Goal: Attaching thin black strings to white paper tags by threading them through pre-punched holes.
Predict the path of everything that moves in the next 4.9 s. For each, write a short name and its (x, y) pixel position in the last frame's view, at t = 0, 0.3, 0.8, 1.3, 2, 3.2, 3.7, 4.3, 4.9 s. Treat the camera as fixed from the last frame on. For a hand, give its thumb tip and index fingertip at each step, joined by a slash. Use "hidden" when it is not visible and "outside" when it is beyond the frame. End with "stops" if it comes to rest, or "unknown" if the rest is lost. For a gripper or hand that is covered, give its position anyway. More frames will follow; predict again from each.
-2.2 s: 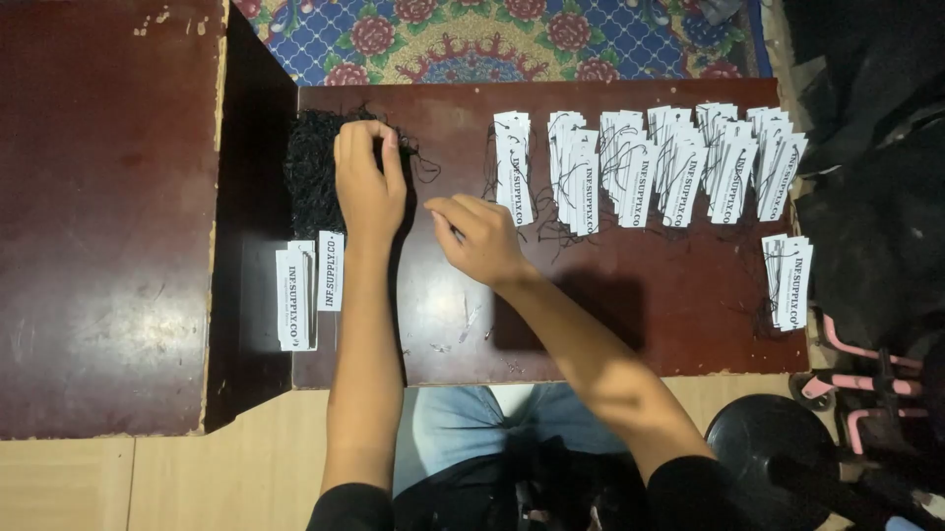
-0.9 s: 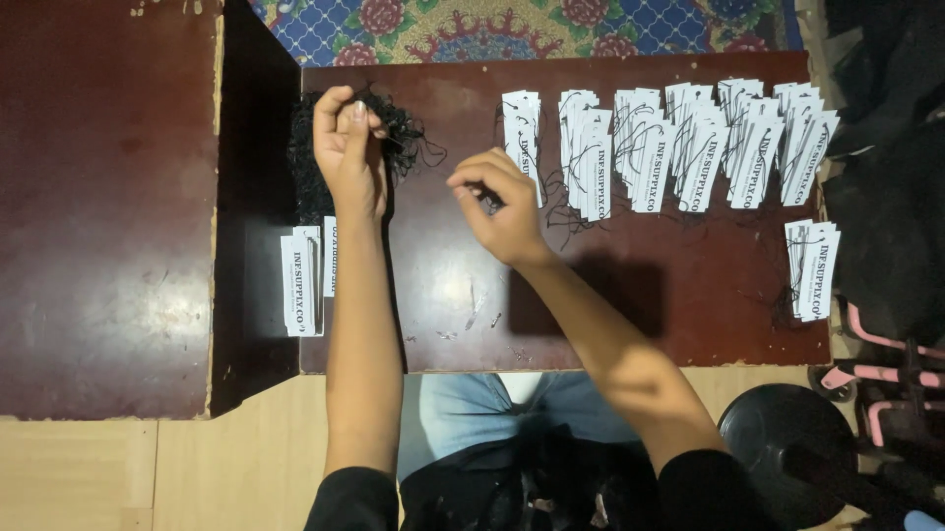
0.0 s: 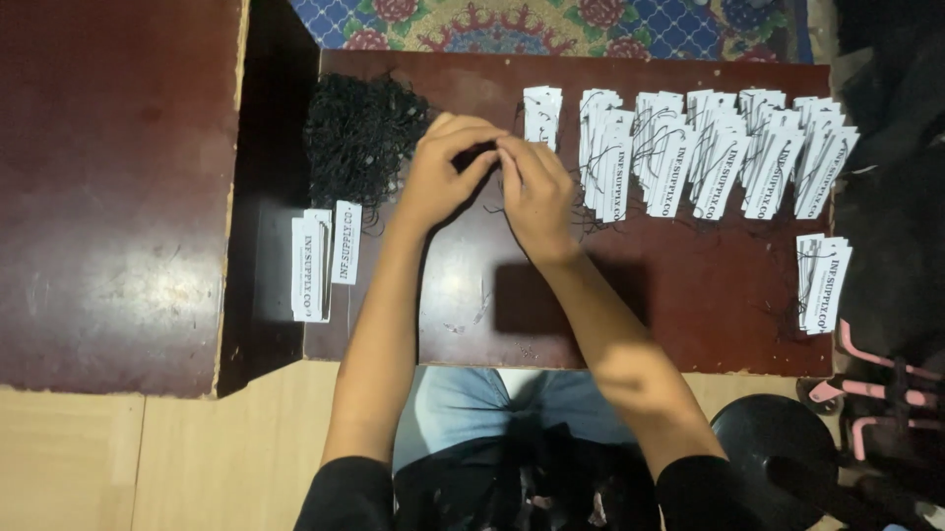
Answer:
white paper tag: (345, 243) (345, 243) (343, 256) (350, 256) (503, 166) (508, 164) (506, 156) (478, 149) (453, 136)
thin black string: (495, 145) (496, 151) (491, 134) (489, 130) (487, 123) (485, 139) (495, 142) (479, 140) (464, 169)
left hand: (500, 151)/(509, 135) (500, 147)/(508, 144) (487, 130)/(496, 127) (487, 131)/(495, 126) (485, 127)/(493, 121) (496, 138)/(504, 130) (500, 142)/(508, 136) (455, 115)/(472, 112) (418, 99)/(436, 86)
right hand: (507, 149)/(500, 141) (504, 152)/(495, 149) (344, 240)/(337, 215) (371, 218)/(352, 209) (503, 142)/(511, 106) (506, 154)/(511, 130) (507, 150)/(503, 140) (504, 161)/(495, 163) (495, 229)/(495, 236)

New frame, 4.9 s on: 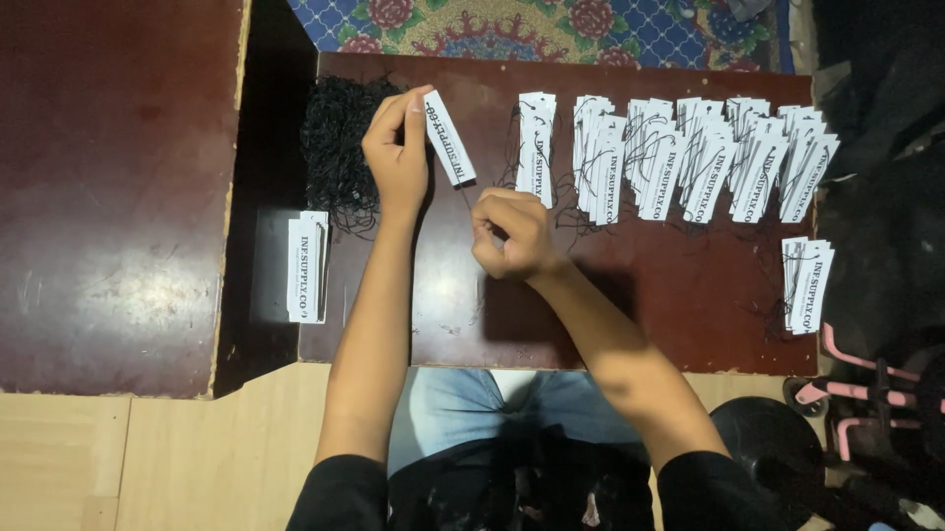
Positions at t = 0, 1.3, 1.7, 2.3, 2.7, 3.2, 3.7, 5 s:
white paper tag: (449, 139) (484, 166) (558, 198) (832, 295) (821, 289) stops
thin black string: (459, 171) (489, 147) (587, 191) (841, 279) (821, 278) hidden hidden hidden
left hand: (414, 103)/(432, 90) (457, 115)/(466, 104) (460, 106)/(466, 111) (469, 116)/(471, 128) (469, 119)/(471, 129) (464, 119)/(468, 129) (470, 127)/(454, 112) (397, 114)/(403, 103)
right hand: (490, 230)/(490, 237) (506, 157)/(503, 147) (591, 181)/(585, 172) (858, 285)/(854, 278) (843, 280)/(831, 271) (871, 268)/(868, 254) (547, 162)/(540, 159) (500, 158)/(492, 158)

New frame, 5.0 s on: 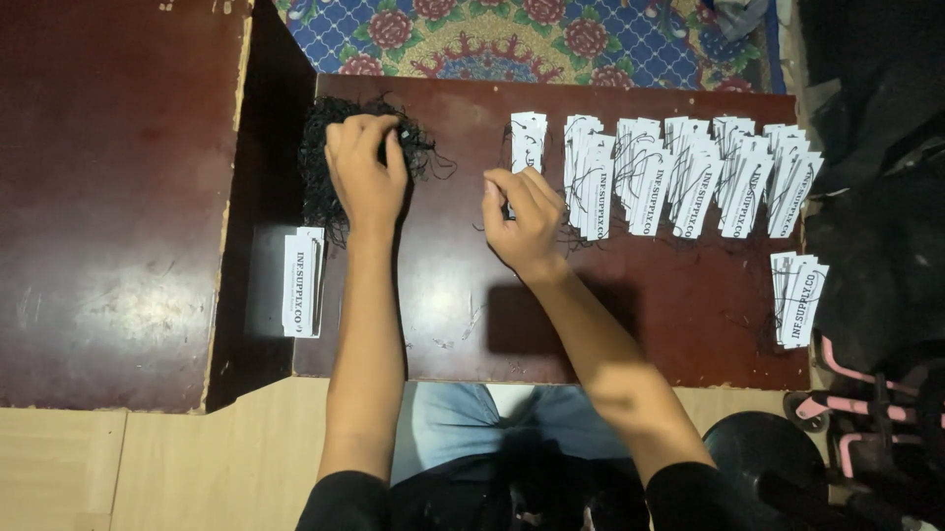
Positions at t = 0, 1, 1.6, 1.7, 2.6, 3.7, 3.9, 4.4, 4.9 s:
thin black string: hidden hidden hidden hidden hidden (452, 154) (465, 149) (470, 158) (483, 139)
left hand: (393, 135)/(398, 125) (422, 133)/(412, 124) (416, 141)/(408, 142) (417, 141)/(409, 143) (420, 138)/(412, 143) (444, 133)/(448, 132) (468, 144)/(467, 139) (475, 155)/(477, 150) (443, 131)/(440, 148)
right hand: (492, 178)/(484, 178) (488, 176)/(480, 179) (485, 177)/(478, 178) (485, 177)/(476, 179) (485, 178)/(477, 181) (473, 180)/(468, 176) (463, 189)/(454, 186) (466, 190)/(451, 162) (509, 169)/(506, 131)

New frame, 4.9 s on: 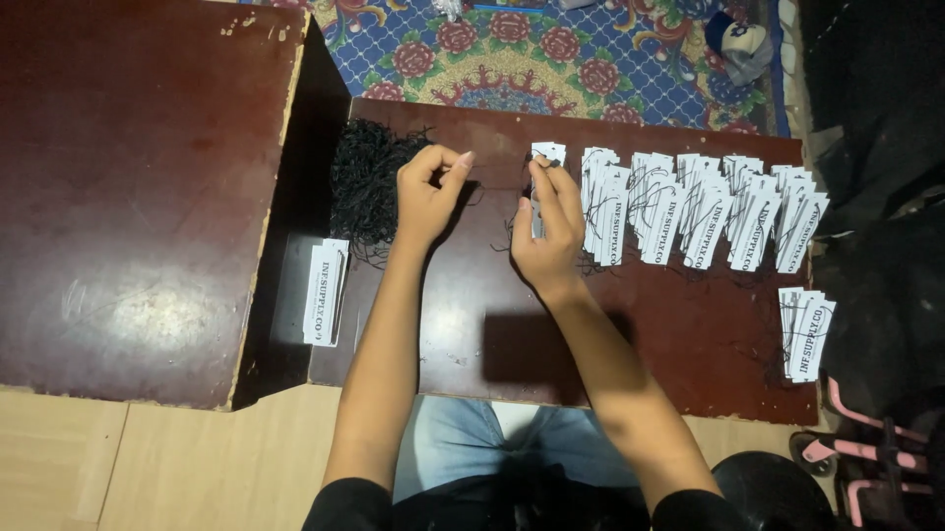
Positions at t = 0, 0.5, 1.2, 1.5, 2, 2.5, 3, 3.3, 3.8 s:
thin black string: (508, 165) (526, 157) (523, 177) (503, 153) (460, 171) (457, 193) (461, 193) (462, 194) (478, 191)
left hand: (470, 156)/(466, 171) (463, 154)/(447, 176) (497, 181)/(495, 199) (431, 140)/(441, 165) (391, 137)/(403, 144) (402, 138)/(405, 146) (435, 138)/(427, 135) (442, 138)/(437, 134) (480, 165)/(479, 158)
right hand: (532, 194)/(532, 159) (559, 190)/(574, 155) (540, 202)/(536, 166) (556, 190)/(552, 162) (520, 202)/(503, 196) (504, 218)/(495, 226) (494, 232)/(492, 242) (486, 237)/(483, 246) (479, 234)/(475, 241)

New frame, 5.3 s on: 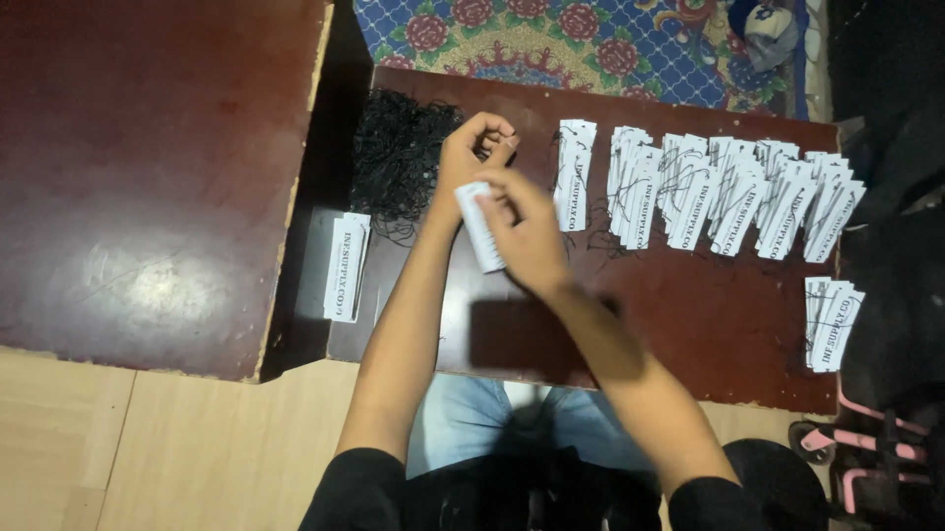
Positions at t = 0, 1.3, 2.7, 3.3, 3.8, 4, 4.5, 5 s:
white paper tag: (481, 227) (542, 194) (501, 148) (533, 174) (566, 173) (587, 182) (576, 169) (597, 165)
thin black string: (514, 139) (546, 164) (504, 177) (542, 163) (576, 182) (610, 206) (591, 182) (627, 190)
left hand: (513, 142)/(513, 134) (539, 174)/(547, 170) (474, 112)/(475, 107) (532, 146)/(532, 141) (506, 130)/(515, 147) (522, 140)/(522, 155) (541, 162)/(553, 158) (523, 141)/(529, 143)
right hand: (478, 192)/(471, 176) (550, 172)/(547, 165) (505, 218)/(502, 221) (541, 180)/(542, 175) (576, 178)/(566, 173) (603, 181)/(589, 177) (604, 169)/(584, 165) (612, 171)/(602, 169)

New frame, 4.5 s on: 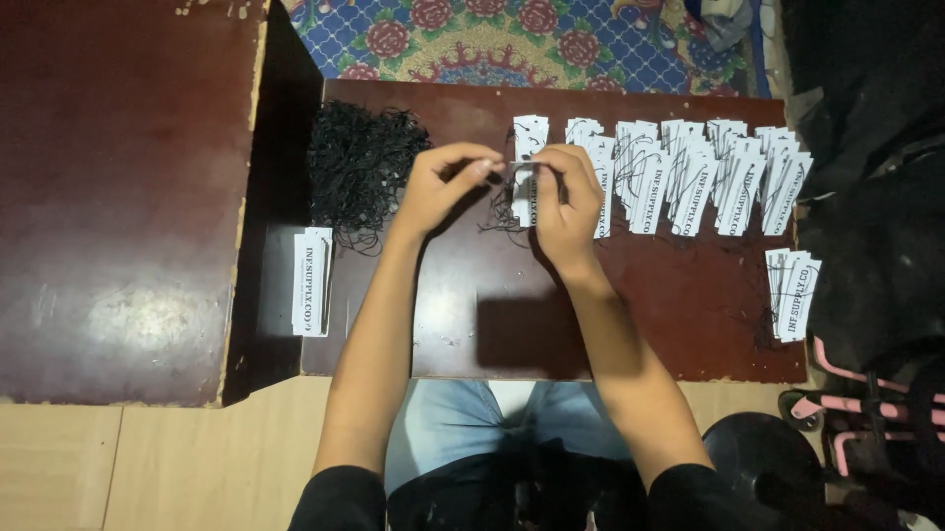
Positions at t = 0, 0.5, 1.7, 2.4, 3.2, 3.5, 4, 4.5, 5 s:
white paper tag: (523, 165) (542, 159) (732, 288) (728, 286) (727, 298) stops
thin black string: (536, 177) (571, 182) (736, 286) (728, 283) (726, 291) stops
left hand: (492, 160)/(504, 156) (474, 141)/(480, 143) (468, 140)/(472, 148) (469, 139)/(472, 144) (446, 129)/(448, 131) (417, 121)/(421, 116) (424, 141)/(423, 137) (429, 131)/(434, 129) (425, 127)/(432, 119)
right hand: (551, 162)/(532, 160) (560, 163)/(550, 163) (749, 303)/(751, 299) (715, 286)/(744, 287) (624, 264)/(634, 254) (459, 287)/(453, 268) (429, 256)/(427, 248) stops

